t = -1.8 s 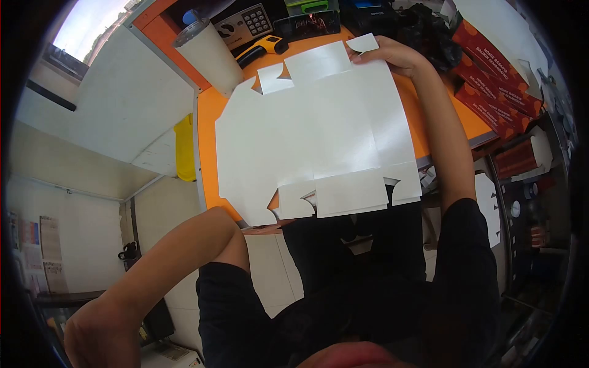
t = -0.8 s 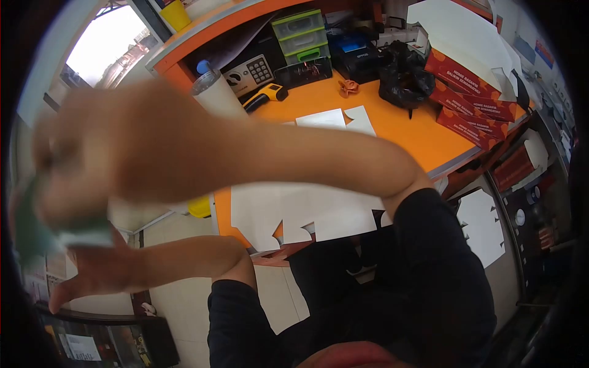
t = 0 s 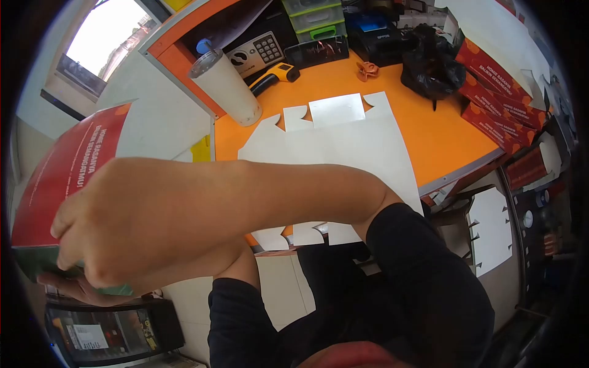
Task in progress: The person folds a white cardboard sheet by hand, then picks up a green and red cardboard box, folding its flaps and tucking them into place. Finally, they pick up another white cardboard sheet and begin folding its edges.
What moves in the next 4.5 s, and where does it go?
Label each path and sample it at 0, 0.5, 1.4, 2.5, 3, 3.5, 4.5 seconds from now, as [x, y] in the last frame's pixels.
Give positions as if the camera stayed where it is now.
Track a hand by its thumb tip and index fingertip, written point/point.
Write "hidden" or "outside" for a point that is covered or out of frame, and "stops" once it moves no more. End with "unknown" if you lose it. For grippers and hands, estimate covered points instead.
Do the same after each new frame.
red and green cardboard box blank with white inside: [64, 175] [31, 233] [41, 240] [43, 217] [23, 229] [40, 186] [37, 155]
left hand: [62, 280]/[44, 249] [48, 254]/[39, 244] [50, 244]/[39, 234] [50, 260]/[38, 231] [40, 265]/[30, 232] [39, 230]/[36, 190] [39, 207]/[42, 168]
right hand: [113, 267]/[105, 269] [101, 217]/[89, 227] [101, 197]/[85, 207] [106, 202]/[86, 191] [84, 204]/[82, 201] [105, 182]/[93, 171] [70, 166]/[63, 160]

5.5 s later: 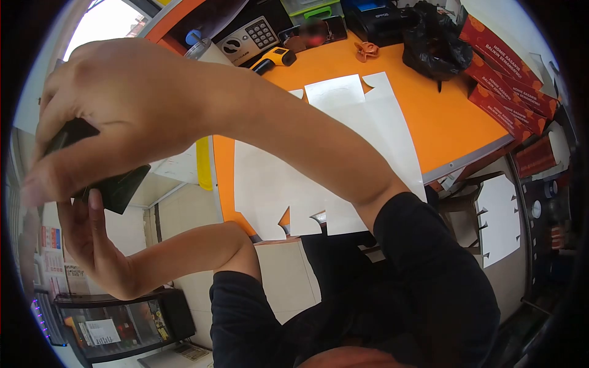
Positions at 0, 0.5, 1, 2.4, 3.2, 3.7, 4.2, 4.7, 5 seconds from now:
red and green cardboard box blank with white inside: [115, 187] [116, 173] [112, 170] [106, 182] [106, 189] [118, 178] [62, 164] [46, 183] [51, 181]
left hand: [91, 197]/[71, 175] [86, 205]/[74, 182] [90, 203]/[80, 181] [83, 191]/[72, 173] [78, 194]/[67, 177] [92, 190]/[77, 167] [35, 196]/[28, 191] [26, 228]/[22, 202] [26, 209]/[25, 186]
right hand: [68, 199]/[57, 158] [102, 169]/[78, 146] [95, 167]/[80, 146] [74, 153]/[51, 160] [78, 155]/[57, 169] [112, 161]/[102, 133] [73, 149]/[64, 116] [65, 184]/[59, 140] [69, 169]/[63, 130]

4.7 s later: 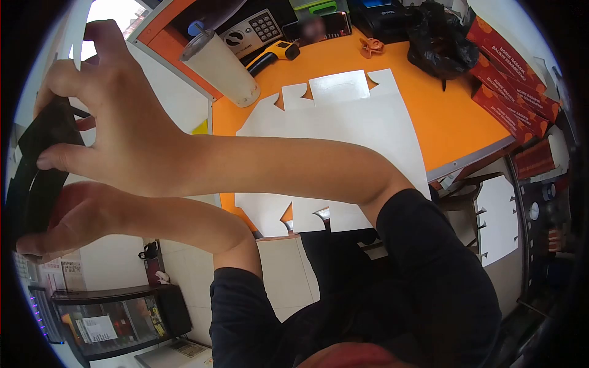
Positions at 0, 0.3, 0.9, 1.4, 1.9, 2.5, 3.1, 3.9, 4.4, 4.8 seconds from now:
red and green cardboard box blank with white inside: [39, 175] [44, 173] [41, 179] [56, 169] [51, 192] [40, 152] [43, 184] [44, 200] [86, 103] [86, 107]
right hand: [57, 176]/[52, 127] [63, 159]/[57, 117] [78, 177]/[92, 135] [92, 175]/[92, 152] [85, 196]/[77, 185] [81, 198]/[70, 199] [76, 177]/[70, 175] [69, 185]/[63, 181] [66, 211]/[64, 213] [71, 217]/[68, 220]

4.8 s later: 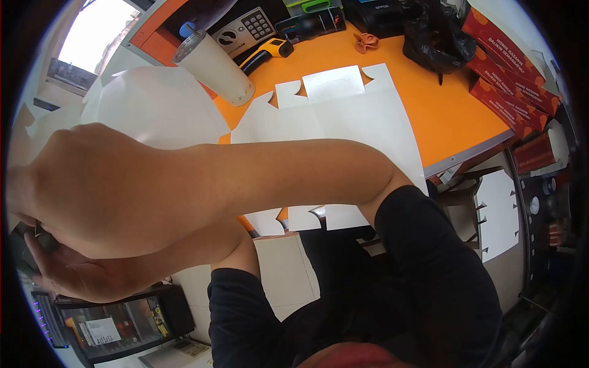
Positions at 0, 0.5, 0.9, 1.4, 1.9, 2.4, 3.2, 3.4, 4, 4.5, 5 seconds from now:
red and green cardboard box blank with white inside: [78, 115] [85, 109] [88, 111] [87, 105] [86, 104] [68, 124] [75, 91] [82, 85] [90, 78] [88, 89] [108, 69]
left hand: [34, 247]/[31, 245] [44, 245]/[36, 249] [43, 240]/[36, 244] [41, 242]/[33, 246] [41, 248]/[33, 252] [43, 267]/[38, 277] [35, 227]/[27, 237] [35, 224]/[27, 231] [41, 234]/[28, 241] [44, 247]/[35, 241] [37, 260]/[29, 254]
right hand: [66, 224]/[65, 226] [56, 219]/[46, 195] [53, 216]/[41, 198] [67, 217]/[62, 205] [62, 220]/[59, 197] [87, 249]/[91, 225] [64, 185]/[66, 179] [64, 190]/[56, 181] [71, 206]/[58, 204] [85, 214]/[82, 220] [67, 214]/[60, 204]

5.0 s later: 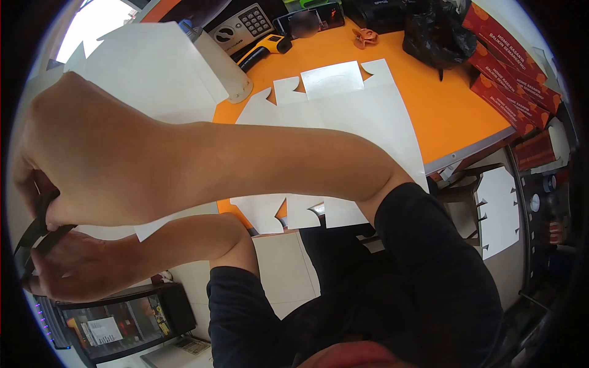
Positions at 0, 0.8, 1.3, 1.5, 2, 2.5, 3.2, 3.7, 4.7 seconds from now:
red and green cardboard box blank with white inside: [101, 69] [104, 68] [24, 196] [24, 188] [39, 129] [34, 163] [32, 141] [46, 87] [37, 118]
right hand: [62, 217]/[55, 208] [61, 228]/[56, 213] [62, 193]/[59, 176] [58, 176]/[50, 161] [65, 182]/[63, 167] [61, 184]/[49, 181] [57, 189]/[56, 177] [56, 195]/[57, 179] [68, 208]/[67, 195]

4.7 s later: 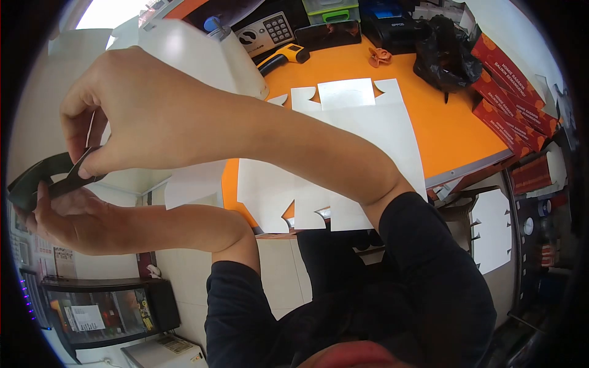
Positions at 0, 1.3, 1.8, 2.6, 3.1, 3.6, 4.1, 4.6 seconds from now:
red and green cardboard box blank with white inside: [69, 74] [71, 74] [62, 67] [59, 105] [60, 89] [43, 81] [35, 96] hidden
left hand: [40, 192]/[24, 189] [48, 143]/[26, 138] [44, 166]/[19, 158] unknown
right hand: [91, 171]/[92, 158] [89, 142]/[81, 132] [88, 151]/[66, 125] [92, 145]/[91, 131] [116, 108]/[115, 114] [85, 132]/[79, 117] [50, 126]/[98, 64] [90, 20]/outside

